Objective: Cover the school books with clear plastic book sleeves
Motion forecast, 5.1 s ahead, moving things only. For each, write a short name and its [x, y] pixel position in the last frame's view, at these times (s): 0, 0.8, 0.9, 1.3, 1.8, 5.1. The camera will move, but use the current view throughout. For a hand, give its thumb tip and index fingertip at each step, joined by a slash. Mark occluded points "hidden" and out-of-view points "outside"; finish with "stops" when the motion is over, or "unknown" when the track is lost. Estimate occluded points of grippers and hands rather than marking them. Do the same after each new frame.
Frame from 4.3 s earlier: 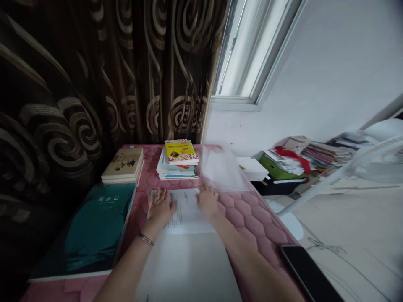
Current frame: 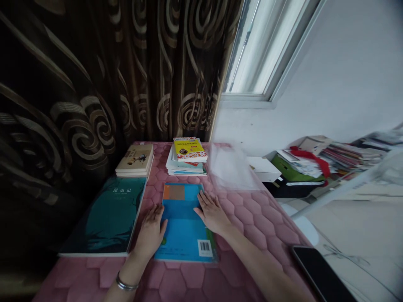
blue math textbook in a clear sleeve: [184, 219] [185, 218] [184, 218] [185, 218] [186, 217] [194, 216]
left hand: [165, 218]/[165, 206] [163, 217]/[166, 208] [162, 216]/[165, 208] [163, 207]/[162, 206] [170, 204]/[166, 206] [177, 202]/[175, 205]
right hand: [194, 208]/[196, 195] [206, 211]/[202, 202] [208, 213]/[203, 204] [210, 213]/[207, 206] [211, 213]/[207, 207] [215, 210]/[210, 203]

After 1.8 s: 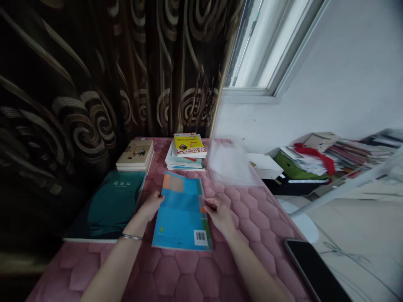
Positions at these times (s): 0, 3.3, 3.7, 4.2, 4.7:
blue math textbook in a clear sleeve: [183, 209] [191, 208] stops
left hand: [167, 197]/[163, 199] [174, 195]/[172, 198] [175, 197]/[172, 198] stops
right hand: [207, 206]/[203, 200] [210, 203]/[207, 197] [211, 202]/[210, 200] [212, 199]/[211, 206] [212, 200]/[210, 198]

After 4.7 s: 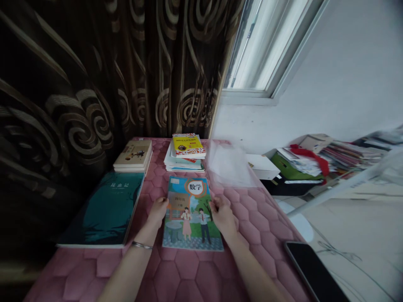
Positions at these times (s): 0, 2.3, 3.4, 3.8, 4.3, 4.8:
blue math textbook in a clear sleeve: [190, 211] [191, 210] [189, 204] stops
left hand: [169, 199]/[170, 203] [166, 199]/[167, 191] [164, 191]/[165, 184] [176, 195]/[180, 187] [190, 206]/[191, 192] [167, 219]/[180, 212]
right hand: [212, 202]/[210, 200] [212, 200]/[208, 202] [211, 200]/[203, 187] [209, 198]/[203, 187] [202, 217]/[197, 204] [206, 219]/[200, 205]

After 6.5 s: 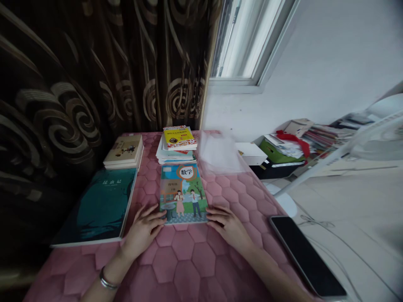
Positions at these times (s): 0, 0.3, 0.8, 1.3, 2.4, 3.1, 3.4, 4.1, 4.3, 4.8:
blue math textbook in a clear sleeve: [182, 192] [182, 192] [183, 193] [182, 192] [182, 193] [180, 190] [182, 182] stops
left hand: [160, 224]/[167, 222] [160, 224]/[167, 222] [179, 224]/[184, 220] [163, 224]/[168, 214] [162, 199]/[162, 202] unknown
right hand: [209, 220]/[204, 219] [210, 220]/[204, 219] [185, 226]/[185, 217] [201, 221]/[200, 217] [197, 188]/[197, 191] [202, 171]/[200, 166] [202, 167]/[201, 162] [203, 169]/[203, 165] [209, 180]/[206, 179] [212, 192]/[207, 189]

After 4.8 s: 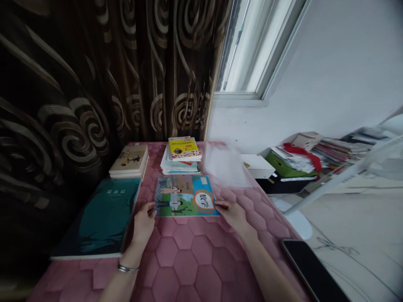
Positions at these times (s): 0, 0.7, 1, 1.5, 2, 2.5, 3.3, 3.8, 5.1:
left hand: [153, 211]/[155, 205] [177, 217]/[183, 211] [177, 217]/[182, 211] [160, 216]/[163, 211] [149, 217]/[160, 206] [166, 219]/[172, 210] [165, 213]/[171, 202] [149, 217]/[163, 201] [183, 218]/[185, 213]
right hand: [217, 207]/[212, 203] [186, 219]/[187, 214] [188, 216]/[189, 215] [214, 216]/[210, 215] [220, 214]/[210, 212] [209, 220]/[203, 210] [197, 213]/[195, 208] [218, 214]/[209, 210] [189, 180]/[190, 181]

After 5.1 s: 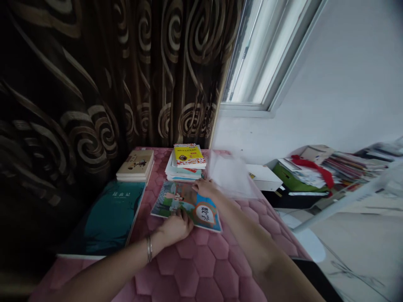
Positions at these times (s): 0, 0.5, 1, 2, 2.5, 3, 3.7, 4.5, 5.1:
left hand: [186, 225]/[188, 220] [165, 205]/[171, 206] [162, 205]/[170, 203] [169, 215]/[173, 212] [176, 251]/[180, 235] [177, 244]/[180, 237] [161, 242]/[168, 236] [167, 245]/[174, 233] [179, 244]/[185, 236]
right hand: [194, 187]/[194, 188] [202, 215]/[209, 220] [208, 214]/[204, 207] [208, 225]/[203, 216] [189, 247]/[190, 234] [186, 245]/[185, 241] [210, 248]/[205, 239] [208, 252]/[201, 238] [188, 246]/[188, 238]

